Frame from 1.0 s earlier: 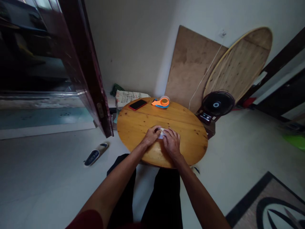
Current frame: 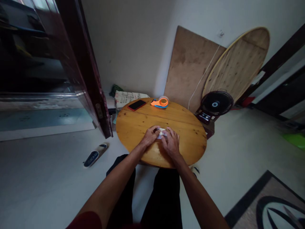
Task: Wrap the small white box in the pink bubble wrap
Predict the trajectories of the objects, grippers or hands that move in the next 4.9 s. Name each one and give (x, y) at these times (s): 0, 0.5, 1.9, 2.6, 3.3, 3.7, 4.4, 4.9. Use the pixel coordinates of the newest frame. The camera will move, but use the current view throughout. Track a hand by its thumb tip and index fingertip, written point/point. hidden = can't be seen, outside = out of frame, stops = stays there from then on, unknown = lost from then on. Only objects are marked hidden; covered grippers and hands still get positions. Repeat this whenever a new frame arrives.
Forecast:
right hand: (163, 136)/(163, 132) (169, 135)/(169, 128) (166, 126)/(166, 124) (164, 127)/(162, 128) (163, 130)/(161, 129) (167, 129)/(164, 128) (166, 129)/(164, 127) (165, 127)/(163, 125)

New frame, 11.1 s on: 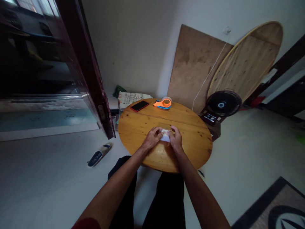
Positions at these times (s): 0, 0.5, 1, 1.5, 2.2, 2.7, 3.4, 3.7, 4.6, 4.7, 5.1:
right hand: (170, 131)/(171, 127) (169, 131)/(168, 128) (168, 130)/(167, 128) (167, 130)/(166, 129) (167, 130)/(165, 129) (166, 131)/(165, 130) (167, 131)/(165, 129) (167, 131)/(165, 130) (170, 129)/(170, 127) stops

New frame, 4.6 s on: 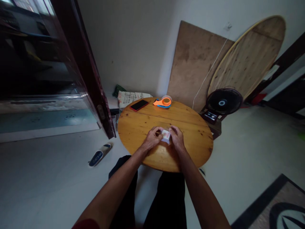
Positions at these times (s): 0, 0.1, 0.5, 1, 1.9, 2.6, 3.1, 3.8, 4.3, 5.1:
right hand: (170, 128)/(170, 126) (170, 128)/(169, 126) (171, 127)/(168, 128) (172, 126)/(168, 129) (169, 129)/(165, 130) (166, 136)/(164, 133) (169, 135)/(168, 130) (168, 137)/(167, 131) stops

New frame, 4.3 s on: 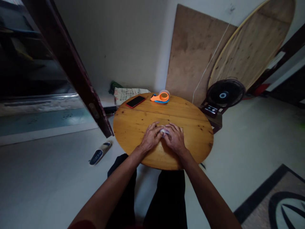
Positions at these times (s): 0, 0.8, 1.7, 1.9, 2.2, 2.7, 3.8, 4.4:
pink bubble wrap sheet: (165, 132) (164, 131) (164, 132) (164, 132) (165, 132) (164, 130) (167, 122) (167, 124)
left hand: (162, 133)/(165, 128) (161, 133)/(160, 123) (161, 134)/(159, 122) (162, 135)/(162, 125) (162, 135)/(163, 126) (161, 135)/(162, 124) (163, 135)/(163, 126) (153, 127)/(153, 127)
right hand: (165, 134)/(163, 129) (165, 134)/(164, 128) (170, 131)/(174, 122) (167, 133)/(171, 122) (171, 127)/(170, 126) (166, 121)/(165, 125) (173, 122)/(171, 122) (179, 124)/(178, 124)

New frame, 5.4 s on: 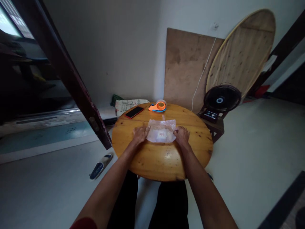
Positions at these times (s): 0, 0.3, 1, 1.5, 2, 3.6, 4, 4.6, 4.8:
small white box: (161, 135) (161, 135) (161, 135) (161, 135) (161, 135) (185, 129) stops
pink bubble wrap sheet: (161, 132) (162, 132) (161, 132) (161, 138) (161, 140) stops
left hand: (150, 127)/(150, 132) (150, 130)/(151, 129) (148, 132)/(148, 133) (155, 152)/(160, 151) (170, 158)/(166, 156) (170, 158)/(166, 151) (170, 157)/(166, 148) (160, 143)/(160, 137) (158, 134)/(157, 129)
right hand: (177, 131)/(176, 132) (177, 132)/(175, 130) (177, 131)/(173, 131) (178, 131)/(173, 131) (177, 131)/(173, 131) (180, 125)/(180, 120) (164, 135)/(161, 133) (168, 133)/(167, 129) (168, 133)/(168, 129)

